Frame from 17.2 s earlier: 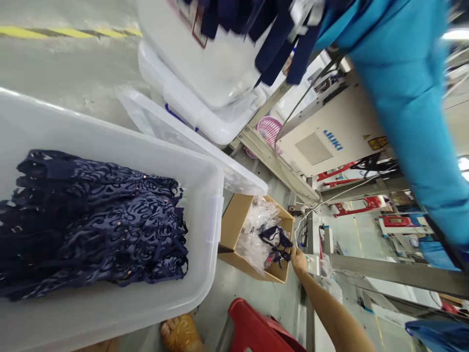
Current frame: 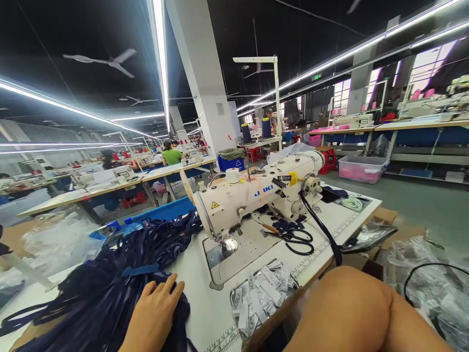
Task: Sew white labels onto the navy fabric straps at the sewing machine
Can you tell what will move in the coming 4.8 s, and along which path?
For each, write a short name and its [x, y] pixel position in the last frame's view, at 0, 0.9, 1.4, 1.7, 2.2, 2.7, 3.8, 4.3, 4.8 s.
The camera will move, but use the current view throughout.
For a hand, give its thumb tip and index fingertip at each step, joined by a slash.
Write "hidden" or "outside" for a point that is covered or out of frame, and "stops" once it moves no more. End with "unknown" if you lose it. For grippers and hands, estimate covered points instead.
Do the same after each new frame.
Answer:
navy fabric strap: hidden [224, 259] hidden hidden hidden hidden hidden [213, 309] [220, 311]
wooden-handled awl: [269, 228] hidden hidden hidden hidden [340, 214] [338, 223] stops
left hand: [161, 298]/[183, 286] [220, 256]/[222, 259] unknown

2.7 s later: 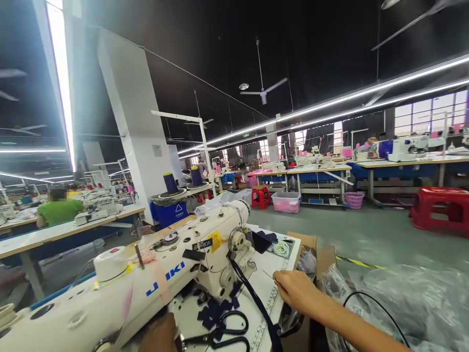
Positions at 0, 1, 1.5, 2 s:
wooden-handled awl: [276, 280] [277, 290] stops
right hand: [281, 283]/[276, 285] outside/[168, 339] outside outside

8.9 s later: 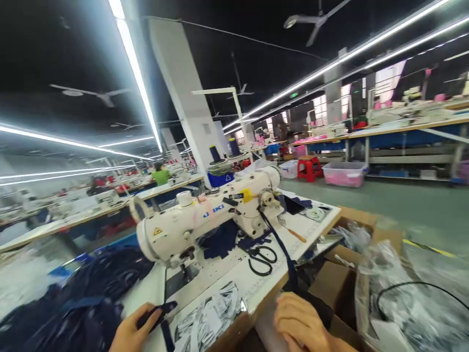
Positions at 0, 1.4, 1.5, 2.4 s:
navy fabric strap: [161, 315] [154, 322] [149, 326] [129, 348]
white label: hidden [194, 299] [177, 316] [138, 315]
left hand: [165, 313]/[155, 324] [157, 303]/[164, 311] [154, 305]/[161, 313] [134, 320]/[146, 330]
right hand: [283, 330]/[278, 342] [190, 284]/[203, 292] [174, 291]/[180, 306] [142, 302]/[150, 311]

